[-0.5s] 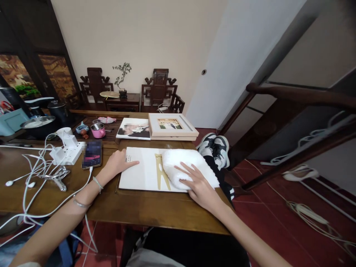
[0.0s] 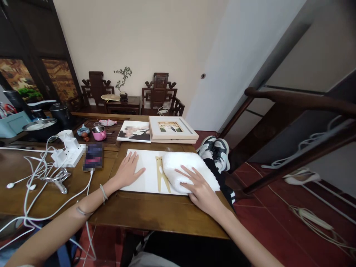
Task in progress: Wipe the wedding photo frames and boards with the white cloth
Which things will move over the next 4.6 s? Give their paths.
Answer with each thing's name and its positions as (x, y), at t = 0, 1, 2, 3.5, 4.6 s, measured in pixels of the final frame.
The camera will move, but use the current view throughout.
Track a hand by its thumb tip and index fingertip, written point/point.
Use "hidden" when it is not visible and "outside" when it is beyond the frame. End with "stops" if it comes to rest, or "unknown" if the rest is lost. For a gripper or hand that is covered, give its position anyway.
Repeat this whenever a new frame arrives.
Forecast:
white fluffy cloth: (187, 171) (188, 172) (180, 154) (195, 184) (165, 153)
left hand: (145, 169)/(139, 156) (141, 166)/(140, 156) (138, 163)/(139, 155) stops
right hand: (197, 192)/(178, 187) (199, 192)/(181, 185) (178, 163)/(172, 160) (199, 203)/(189, 201) (160, 161)/(154, 157)

